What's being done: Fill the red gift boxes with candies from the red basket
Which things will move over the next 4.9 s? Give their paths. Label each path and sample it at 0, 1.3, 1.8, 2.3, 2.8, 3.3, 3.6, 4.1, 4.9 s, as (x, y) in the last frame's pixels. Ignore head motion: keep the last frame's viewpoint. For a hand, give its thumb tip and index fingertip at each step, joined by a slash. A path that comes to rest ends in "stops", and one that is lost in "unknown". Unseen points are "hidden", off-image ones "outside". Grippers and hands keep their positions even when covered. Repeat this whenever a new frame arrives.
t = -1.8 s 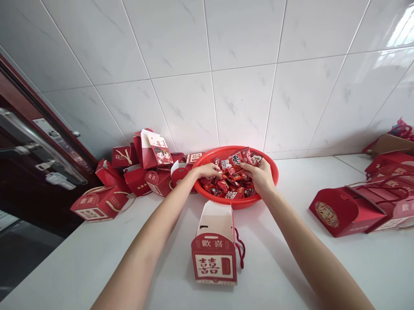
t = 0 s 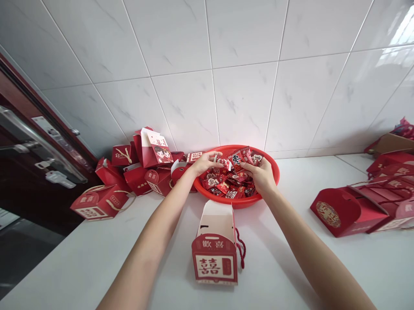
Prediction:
bunch of red candy packets: (246, 158) (246, 157) (247, 157) (247, 156) (246, 157) (246, 158) (244, 157) (236, 156) (261, 173)
left hand: (224, 168)/(223, 156) (211, 170)/(216, 165) (217, 182)/(218, 181) (217, 169)/(215, 172) (227, 187)/(219, 189) (222, 169)/(219, 166) (220, 168)/(219, 164) (209, 166)/(205, 154) (221, 253)/(219, 227)
right hand: (240, 162)/(246, 157) (241, 160)/(248, 158) (241, 160)/(248, 157) (240, 160)/(247, 157) (240, 160)/(247, 157) (239, 161)/(245, 157) (236, 162)/(243, 159) (232, 164)/(233, 157) (255, 187)/(260, 180)

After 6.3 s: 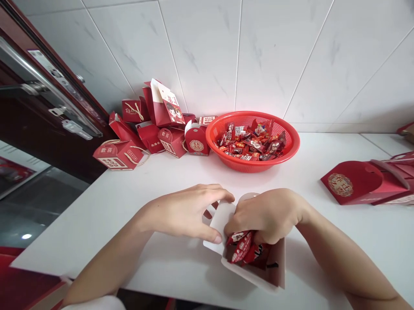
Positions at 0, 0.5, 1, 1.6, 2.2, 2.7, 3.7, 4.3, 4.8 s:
red gift box with red cord handle: (254, 251) (255, 237) (245, 221) (246, 224) (241, 219) (242, 215) (244, 229) (245, 227) (245, 223)
bunch of red candy packets: (245, 247) (255, 222) (256, 207) (260, 203) (245, 187) (245, 181) (240, 215) (248, 203) (247, 202)
left hand: (221, 242)/(234, 207) (223, 239)/(235, 213) (219, 193)/(241, 185) (223, 189)/(244, 187) (235, 205)/(239, 202) (232, 200)/(231, 204) (234, 234)/(231, 185) (235, 231)/(232, 184) (237, 224)/(243, 182)
right hand: (258, 237)/(240, 248) (267, 215)/(242, 224) (265, 207)/(247, 209) (262, 208)/(244, 205) (248, 197)/(239, 183) (248, 188)/(249, 181) (257, 208)/(243, 219) (256, 201)/(249, 205) unknown

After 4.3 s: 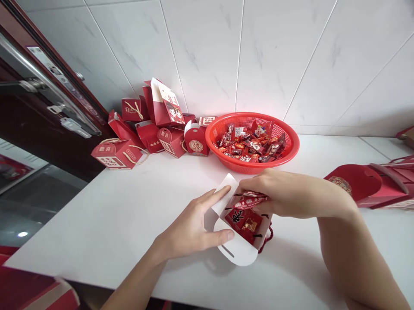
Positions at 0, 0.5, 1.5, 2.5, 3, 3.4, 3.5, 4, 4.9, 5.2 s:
red gift box with red cord handle: (243, 229) (244, 225) (250, 223) (250, 226) (251, 224) (250, 217) (250, 216) (250, 219) (252, 220) (245, 210)
bunch of red candy packets: (247, 205) (246, 204) (245, 201) (250, 216) (249, 210) (248, 204) (246, 205) (249, 211) (252, 224) (242, 208)
left hand: (233, 233)/(231, 185) (236, 226)/(242, 184) (240, 214)/(242, 213) (241, 230)/(242, 186) (240, 228)/(241, 186) (239, 214)/(241, 198) (235, 206)/(235, 213) (236, 218)/(236, 188) (234, 217)/(235, 186) (225, 206)/(228, 179)

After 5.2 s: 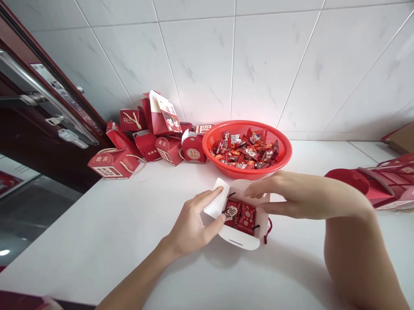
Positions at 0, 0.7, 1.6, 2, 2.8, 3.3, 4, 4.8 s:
left hand: (222, 213)/(225, 187) (218, 211)/(224, 185) (233, 220)/(235, 198) (234, 229)/(237, 198) (229, 206)/(231, 193) (229, 204)/(234, 201) (231, 217)/(235, 200) (226, 201)/(226, 187)

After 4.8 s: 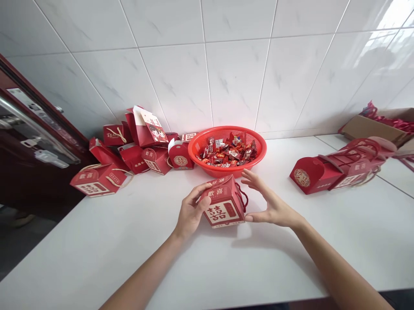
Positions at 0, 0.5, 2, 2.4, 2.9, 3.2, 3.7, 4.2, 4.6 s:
red gift box with red cord handle: (223, 203) (232, 196) (269, 185) (288, 179) (313, 173) stops
left hand: (211, 196)/(212, 186) (227, 189)/(224, 178) (238, 213)/(235, 184) (235, 209)/(235, 190) (236, 210)/(237, 194) (235, 210)/(237, 197) (233, 206)/(234, 198) (187, 172)/(187, 165) (122, 162)/(123, 158)
right hand: (243, 219)/(242, 169) (242, 212)/(240, 165) (268, 189)/(260, 169) (293, 183)/(280, 169) (263, 187)/(259, 184) (270, 183)/(266, 183) (281, 177)/(276, 181) (247, 190)/(253, 200) (244, 197)/(249, 208)

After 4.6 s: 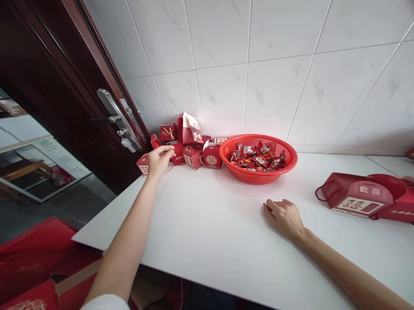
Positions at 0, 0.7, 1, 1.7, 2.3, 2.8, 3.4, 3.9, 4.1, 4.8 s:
red gift box with gold cord handle: (144, 164) hidden hidden (258, 194) (257, 203) (257, 205) (261, 205) (258, 207) (254, 201) (251, 201)
right hand: (267, 203)/(271, 214) (266, 203)/(270, 215) (265, 203)/(270, 214) (265, 201)/(266, 189) (276, 191)/(271, 193) (281, 190)/(273, 183) (280, 191)/(266, 190) (275, 195)/(283, 211) (270, 202)/(268, 201) (268, 202)/(265, 199)

